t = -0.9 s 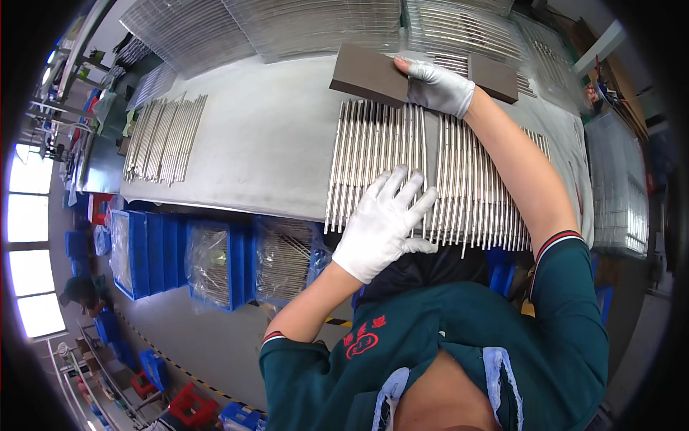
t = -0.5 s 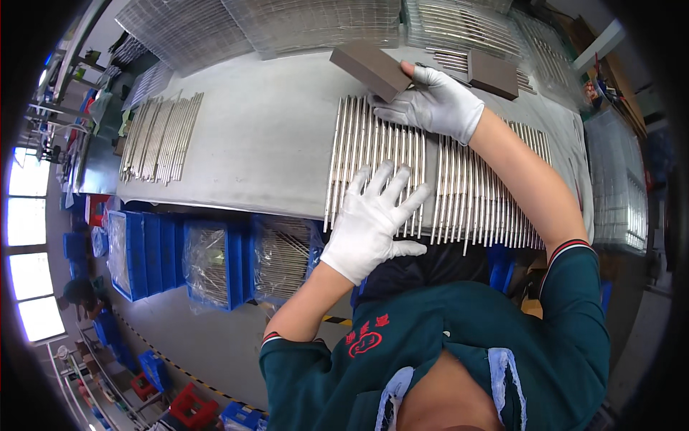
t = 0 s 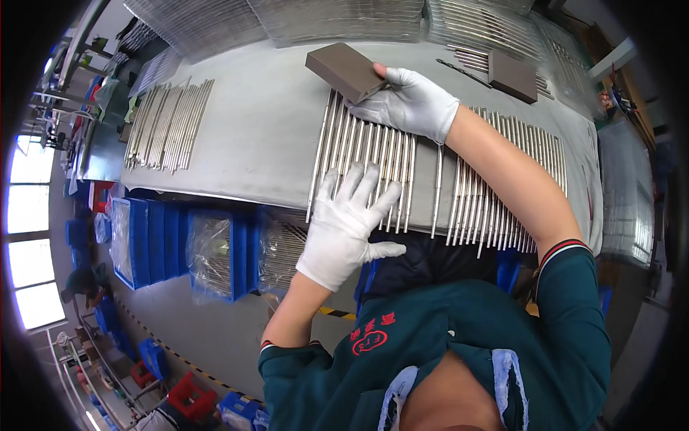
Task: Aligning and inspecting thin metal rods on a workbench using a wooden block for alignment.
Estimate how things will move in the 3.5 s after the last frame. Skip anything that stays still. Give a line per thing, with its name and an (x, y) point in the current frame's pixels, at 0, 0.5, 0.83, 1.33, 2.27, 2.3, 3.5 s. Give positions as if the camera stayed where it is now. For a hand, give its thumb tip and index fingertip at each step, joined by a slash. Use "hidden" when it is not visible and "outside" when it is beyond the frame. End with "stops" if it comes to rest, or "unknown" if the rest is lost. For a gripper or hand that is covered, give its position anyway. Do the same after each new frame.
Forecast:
brown rectangular block: (346, 72) (404, 74) (361, 67) (411, 74) (584, 128) (583, 129) (446, 73)
medium bunch of metal rods: (384, 164) (430, 172) (397, 167) (423, 169) (420, 164) stops
left hand: (403, 251)/(395, 183) (443, 277)/(465, 224) (412, 264)/(417, 207) (438, 277)/(454, 223) (431, 178)/(401, 134) (432, 177)/(401, 136) (491, 253)/(499, 194)
right hand: (377, 62)/(350, 77) (441, 62)/(400, 80) (395, 55)/(360, 73) (457, 59)/(412, 73) (601, 154)/(585, 130) (600, 154)/(584, 131) (473, 69)/(453, 59)

